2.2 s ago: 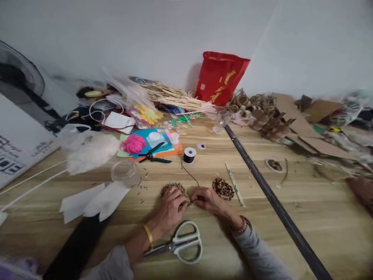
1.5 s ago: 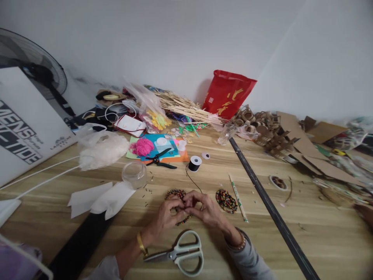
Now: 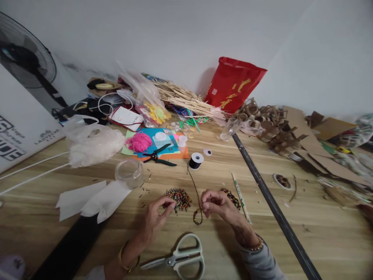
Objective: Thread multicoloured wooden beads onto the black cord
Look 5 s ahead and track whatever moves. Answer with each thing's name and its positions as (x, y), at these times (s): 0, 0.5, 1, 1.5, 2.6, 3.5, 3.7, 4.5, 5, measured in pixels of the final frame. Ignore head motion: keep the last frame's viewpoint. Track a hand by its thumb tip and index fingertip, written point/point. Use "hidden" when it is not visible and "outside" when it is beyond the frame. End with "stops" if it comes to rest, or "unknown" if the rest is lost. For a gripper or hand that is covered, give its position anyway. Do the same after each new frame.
black cord strung with beads: (200, 214) (195, 225) stops
left hand: (175, 203)/(176, 208) (182, 213)/(180, 222) (182, 213)/(180, 219) (178, 210)/(176, 217) (169, 211)/(171, 214) (170, 209)/(171, 214) (170, 209)/(172, 214) (173, 208)/(173, 212) (171, 206)/(174, 209)
right hand: (205, 206)/(205, 208) (180, 220)/(182, 219) (185, 213)/(185, 214) (181, 214)/(179, 215) (182, 212)/(182, 215) (184, 208)/(185, 210) stops

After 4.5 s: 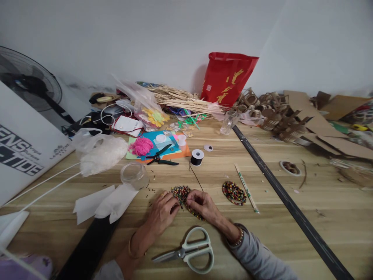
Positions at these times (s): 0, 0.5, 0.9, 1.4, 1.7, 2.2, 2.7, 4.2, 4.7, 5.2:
right hand: (187, 201)/(189, 204) (187, 202)/(189, 205) (186, 205)/(187, 207) (185, 206)/(188, 208) (184, 208)/(188, 210) (184, 208)/(188, 210) stops

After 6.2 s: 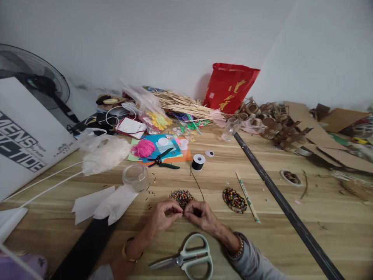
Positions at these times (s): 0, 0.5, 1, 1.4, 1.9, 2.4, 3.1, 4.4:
right hand: (184, 215)/(185, 218) (184, 215)/(185, 218) (183, 216)/(186, 219) (183, 218)/(184, 217) (183, 218)/(183, 218) (184, 215)/(186, 218) (185, 209)/(186, 213) (186, 206)/(188, 207)

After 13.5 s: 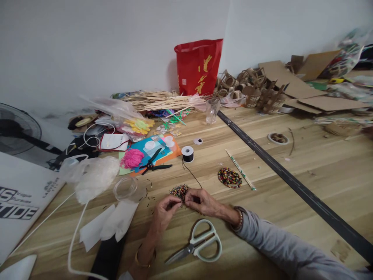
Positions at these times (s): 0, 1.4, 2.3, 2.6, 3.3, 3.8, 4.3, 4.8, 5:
right hand: (184, 205)/(187, 206) (183, 206)/(186, 208) (181, 211)/(184, 208) (181, 212)/(184, 208) (181, 212)/(183, 209) (181, 208)/(185, 208) (181, 209)/(185, 208) (181, 207)/(185, 208) (181, 204)/(185, 205)

